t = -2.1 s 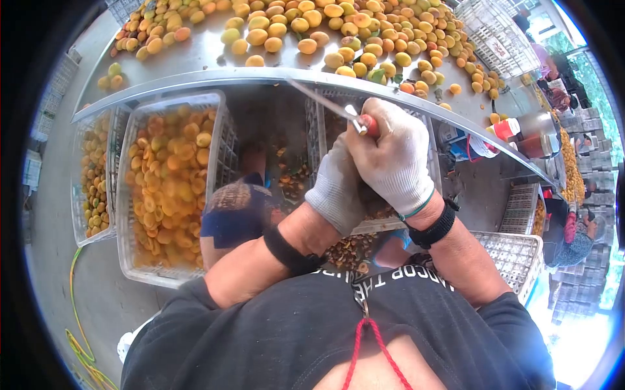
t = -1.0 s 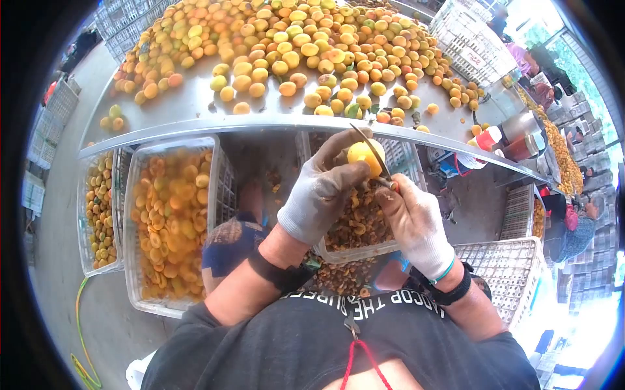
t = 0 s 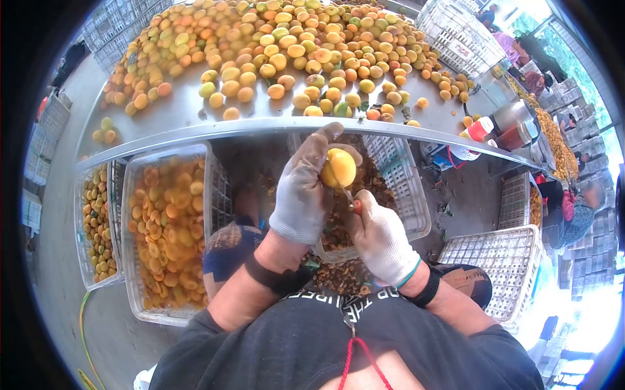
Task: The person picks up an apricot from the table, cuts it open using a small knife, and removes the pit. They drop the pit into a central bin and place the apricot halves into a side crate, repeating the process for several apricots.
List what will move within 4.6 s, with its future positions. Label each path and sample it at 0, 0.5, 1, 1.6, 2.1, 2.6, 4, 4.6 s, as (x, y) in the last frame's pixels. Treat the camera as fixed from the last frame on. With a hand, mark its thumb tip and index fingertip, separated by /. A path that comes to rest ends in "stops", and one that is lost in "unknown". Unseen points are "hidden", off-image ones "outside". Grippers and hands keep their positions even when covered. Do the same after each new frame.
small knife with red handle: (349, 196) (372, 176) (373, 174) (366, 177) (401, 125) (380, 130) (323, 116) (309, 154)
yellow apricot: (338, 169) (349, 150) (351, 152) (354, 152) (374, 158) (360, 161) hidden (319, 183)
left hand: (328, 146)/(340, 133) (351, 168)/(353, 128) (345, 162)/(349, 127) (349, 156)/(361, 145) (368, 162)/(375, 140) (371, 165)/(362, 144) (318, 143)/(341, 143) (311, 155)/(338, 156)
right hand: (359, 210)/(360, 205) (374, 199)/(372, 194) (372, 196)/(368, 192) (367, 197)/(367, 193) (387, 142)/(386, 150) (374, 146)/(368, 150) (316, 134)/(321, 135) (296, 159)/(299, 153)

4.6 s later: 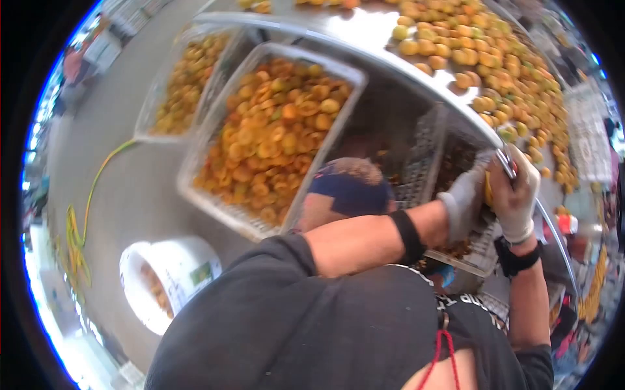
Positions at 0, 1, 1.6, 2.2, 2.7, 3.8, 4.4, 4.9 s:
small knife with red handle: (507, 164) (592, 284) hidden (585, 344) (579, 321) (536, 328) (559, 227) (546, 219)
yellow apricot: (488, 187) (540, 257) (542, 323) (542, 327) (526, 306) (505, 344) hidden hidden
left hand: (490, 160)/(506, 176) (549, 270)/(556, 234) (545, 335)/(557, 305) (536, 340)/(554, 317) (519, 314)/(533, 298) (508, 356)/(522, 328) (259, 131)/(252, 118) (264, 96)/(248, 80)
right hand: (494, 159)/(498, 156) (588, 265)/(573, 271) unknown

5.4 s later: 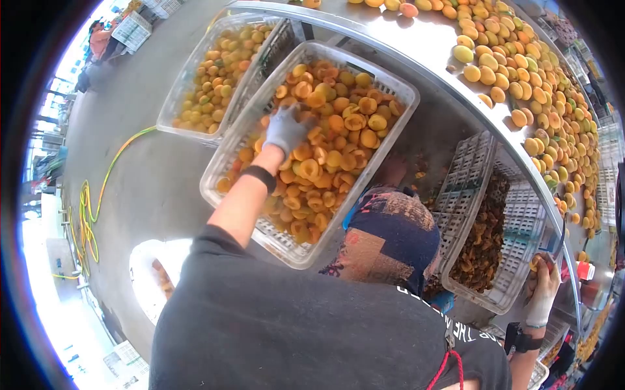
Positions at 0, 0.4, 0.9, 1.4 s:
left hand: (312, 122)/(298, 108) (278, 127)/(267, 112) (313, 135)/(307, 117) (372, 140)/(374, 129)

